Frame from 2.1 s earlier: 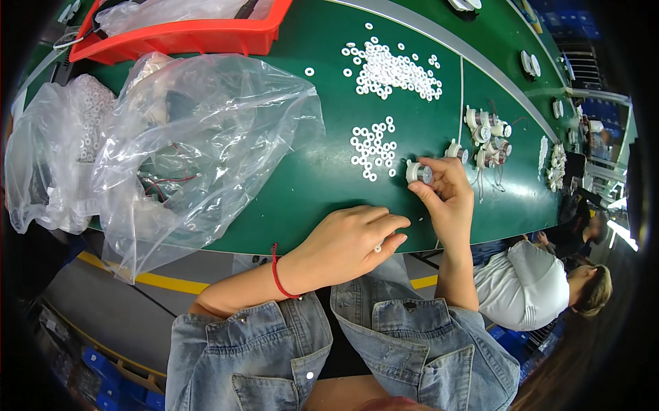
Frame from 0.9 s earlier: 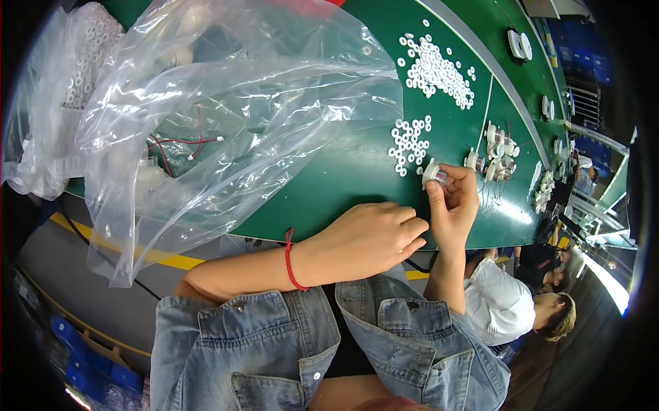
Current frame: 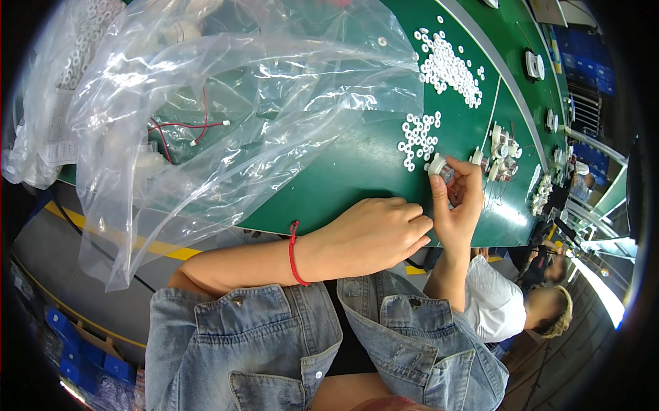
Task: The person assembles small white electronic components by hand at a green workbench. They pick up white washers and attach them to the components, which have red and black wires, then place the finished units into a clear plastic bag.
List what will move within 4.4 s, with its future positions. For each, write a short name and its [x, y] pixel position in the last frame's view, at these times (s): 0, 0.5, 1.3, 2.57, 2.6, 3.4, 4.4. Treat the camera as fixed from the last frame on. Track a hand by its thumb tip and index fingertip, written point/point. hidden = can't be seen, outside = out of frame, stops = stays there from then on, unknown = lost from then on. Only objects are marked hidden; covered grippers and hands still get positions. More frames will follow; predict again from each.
small white and silver motor with wires: [442, 169] [437, 164] [473, 147] hidden hidden hidden hidden
small white and silver motor with wires: hidden hidden hidden [532, 234] [519, 237] [388, 225] [441, 182]
left hand: [420, 242]/[410, 233] [420, 240]/[419, 228] [409, 234]/[416, 222] [404, 213]/[409, 206] [402, 214]/[408, 205] [397, 168]/[411, 152] [407, 207]/[411, 197]
right hand: [432, 174]/[446, 163] [433, 173]/[446, 167] [466, 145]/[484, 145] [442, 401]/[447, 389] outside/[441, 402] [372, 239]/[407, 200] [474, 180]/[450, 175]

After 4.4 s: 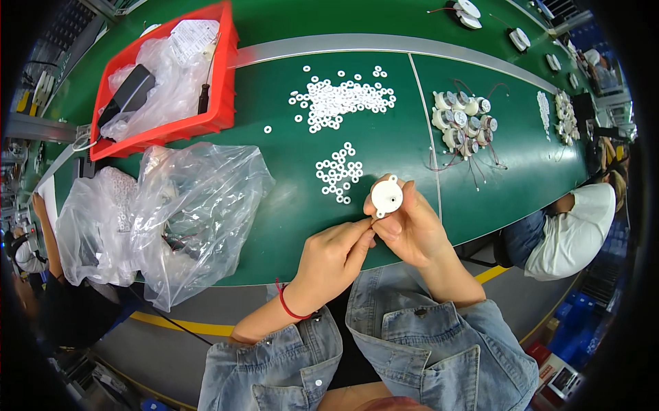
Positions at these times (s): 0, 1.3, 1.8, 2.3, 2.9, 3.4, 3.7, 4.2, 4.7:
small white and silver motor with wires: [386, 196] [385, 156] [383, 152] [380, 151] [379, 151] [378, 152] [372, 154] [366, 155] [407, 159]
left hand: [370, 233]/[374, 221] [394, 229]/[394, 212] [397, 228]/[394, 212] [397, 227]/[394, 212] [397, 227]/[394, 212] [397, 229]/[394, 214] [397, 227]/[395, 212] stops
right hand: [413, 176]/[382, 187] [383, 157]/[386, 145] [383, 155]/[388, 141] [381, 157]/[383, 140] [378, 157]/[380, 141] [378, 162]/[382, 144] [377, 165]/[380, 149] [373, 164]/[372, 149] [404, 162]/[414, 149]

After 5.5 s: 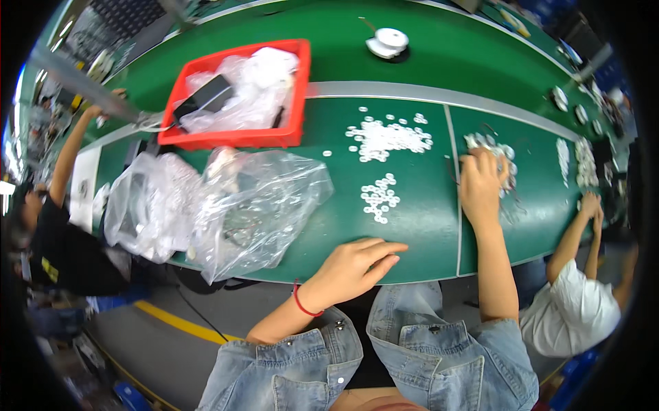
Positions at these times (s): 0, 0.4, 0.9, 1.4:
left hand: [394, 255]/[401, 243] [235, 203]/[233, 200] [249, 203]/[237, 196] [212, 213]/[214, 212]
right hand: [466, 169]/[466, 160] [347, 240]/[343, 233] [268, 215]/[258, 202] [239, 197]/[232, 173]

